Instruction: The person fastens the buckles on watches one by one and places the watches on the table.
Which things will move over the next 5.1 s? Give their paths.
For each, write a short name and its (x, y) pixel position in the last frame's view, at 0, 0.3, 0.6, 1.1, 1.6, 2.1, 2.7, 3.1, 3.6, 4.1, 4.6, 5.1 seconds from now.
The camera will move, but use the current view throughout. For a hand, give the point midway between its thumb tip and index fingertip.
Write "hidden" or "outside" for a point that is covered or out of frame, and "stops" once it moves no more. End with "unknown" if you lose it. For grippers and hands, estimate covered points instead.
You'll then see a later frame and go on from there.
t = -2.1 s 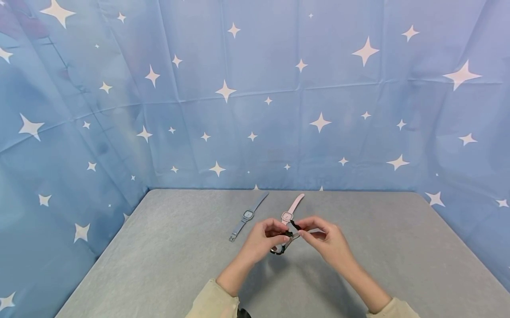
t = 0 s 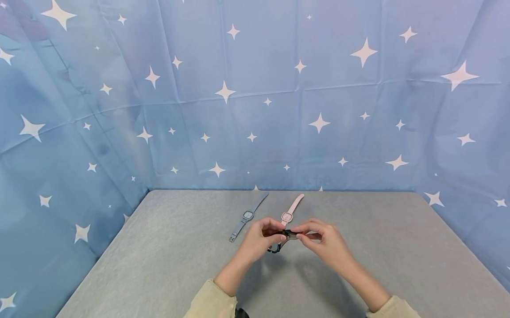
left hand: (292, 234) (292, 234) (292, 234) (293, 236) (295, 237) (296, 238) (294, 234) (294, 234) (293, 236) (294, 244) (288, 245) (283, 242)
right hand: (300, 234) (300, 235) (299, 236) (299, 237) (299, 238) (299, 239) (300, 237) (301, 236) (299, 239) (295, 246) (297, 244) (298, 241)

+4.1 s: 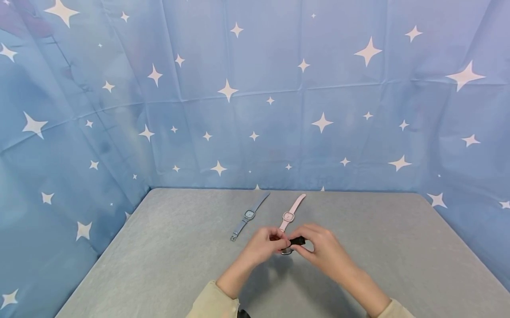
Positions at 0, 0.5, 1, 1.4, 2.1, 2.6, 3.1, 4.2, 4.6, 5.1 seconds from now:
left hand: (295, 244) (290, 245) (285, 242) (286, 241) (290, 243) (291, 245) (291, 244) (291, 243) (295, 245) (298, 245)
right hand: (297, 246) (298, 244) (300, 241) (298, 240) (303, 236) (303, 236) (300, 239) (301, 244) (300, 245) (303, 238)

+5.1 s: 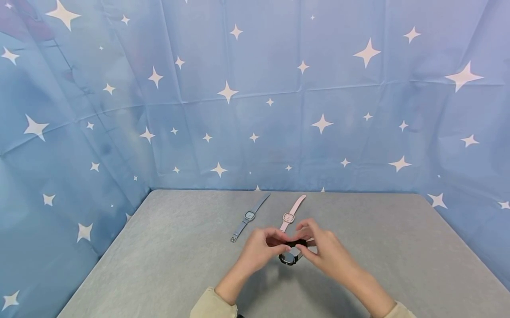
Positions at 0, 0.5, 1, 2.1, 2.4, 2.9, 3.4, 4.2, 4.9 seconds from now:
black wristwatch: (290, 253) (289, 249) (286, 242) (294, 234) (294, 234) (300, 224) (304, 219) (309, 221) (310, 237)
left hand: (298, 245) (296, 238) (288, 231) (294, 233) (295, 232) (301, 223) (306, 216) (310, 219) (311, 237)
right hand: (303, 239) (300, 240) (298, 240) (307, 228) (306, 229) (312, 219) (317, 214) (320, 218) (323, 235)

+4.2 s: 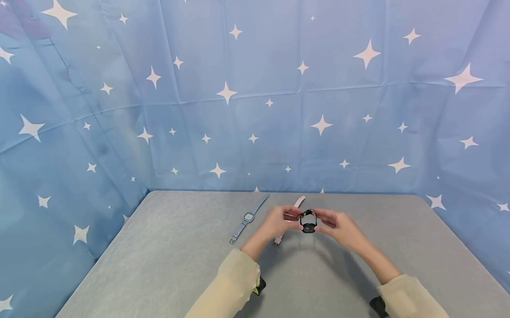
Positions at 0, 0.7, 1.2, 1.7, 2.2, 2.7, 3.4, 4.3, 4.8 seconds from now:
black wristwatch: (308, 223) (310, 239) (311, 241) (310, 243) (310, 243) (310, 249) stops
pink wristwatch: (293, 212) (293, 212) (293, 212) (293, 212) (293, 212) (293, 212) (289, 224) stops
left hand: (310, 221) (311, 239) (311, 242) (308, 238) (300, 233) (294, 230) (288, 233) (288, 236) (288, 231)
right hand: (320, 219) (322, 237) (322, 239) (321, 238) (318, 234) (316, 231) (314, 230) stops

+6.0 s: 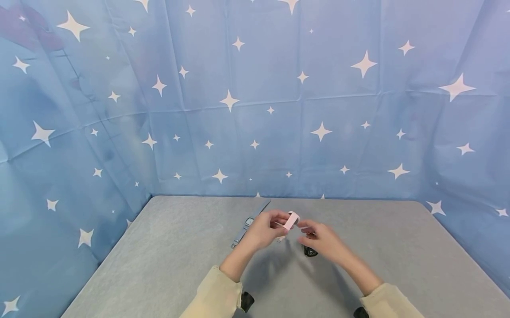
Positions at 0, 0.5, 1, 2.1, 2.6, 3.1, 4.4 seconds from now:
pink wristwatch: (292, 221) (294, 224) (291, 228) (288, 234) (286, 246) (288, 251) (289, 251)
left hand: (296, 225) (300, 227) (294, 220) (285, 228) stops
right hand: (303, 232) (294, 237) (297, 239) (303, 240) (308, 227) (305, 228) (299, 236)

